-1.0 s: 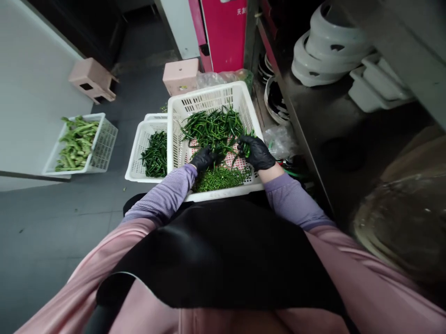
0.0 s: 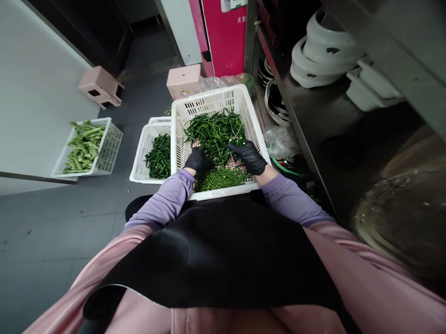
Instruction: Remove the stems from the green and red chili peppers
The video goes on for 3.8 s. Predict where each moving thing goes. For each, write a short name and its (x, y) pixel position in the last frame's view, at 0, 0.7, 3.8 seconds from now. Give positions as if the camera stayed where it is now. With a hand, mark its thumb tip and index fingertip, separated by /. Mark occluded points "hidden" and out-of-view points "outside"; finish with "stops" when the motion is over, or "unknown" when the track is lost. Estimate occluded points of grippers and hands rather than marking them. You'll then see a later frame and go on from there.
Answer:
handful of green chili peppers: (239, 145) (236, 150) (231, 159)
right hand: (222, 145)/(229, 144) (220, 154)/(224, 150) (223, 152)/(225, 153)

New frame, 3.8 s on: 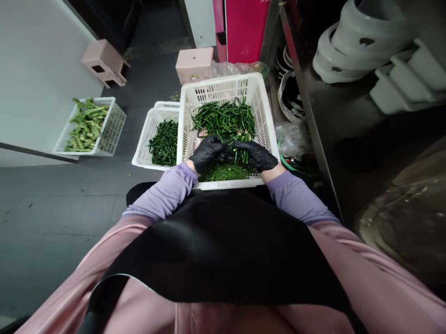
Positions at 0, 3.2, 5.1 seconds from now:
handful of green chili peppers: (240, 150) (263, 131) (246, 139)
left hand: (234, 141)/(221, 146) (247, 145)/(243, 142) (251, 144)/(243, 145)
right hand: (233, 143)/(234, 143) (253, 125)/(257, 127) (235, 138)/(241, 136)

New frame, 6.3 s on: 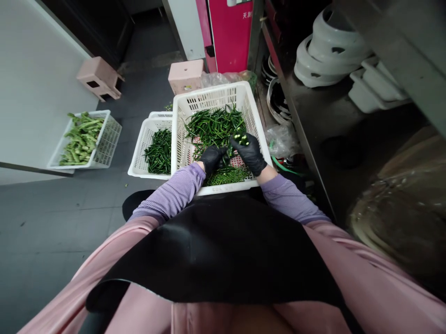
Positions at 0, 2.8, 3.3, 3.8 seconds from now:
handful of green chili peppers: (238, 141) (201, 140) (216, 125) (234, 139)
left hand: (230, 146)/(226, 155) (217, 163)/(217, 152) (211, 155)/(206, 154) (223, 161)/(217, 156)
right hand: (229, 138)/(233, 138) (187, 133)/(189, 132) (195, 107)/(204, 113) (229, 138)/(228, 143)

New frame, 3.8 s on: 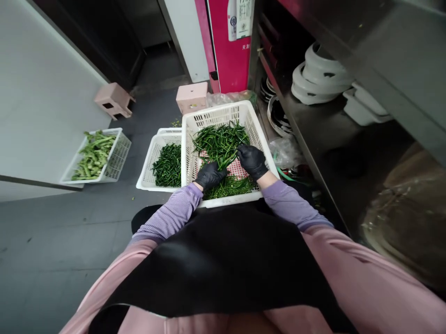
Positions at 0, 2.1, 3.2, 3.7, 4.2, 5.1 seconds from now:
left hand: (231, 173)/(224, 168) (238, 176)/(232, 170) (236, 162)/(234, 168) unknown
right hand: (236, 150)/(235, 155) (232, 161)/(232, 162) (233, 148)/(235, 151) unknown

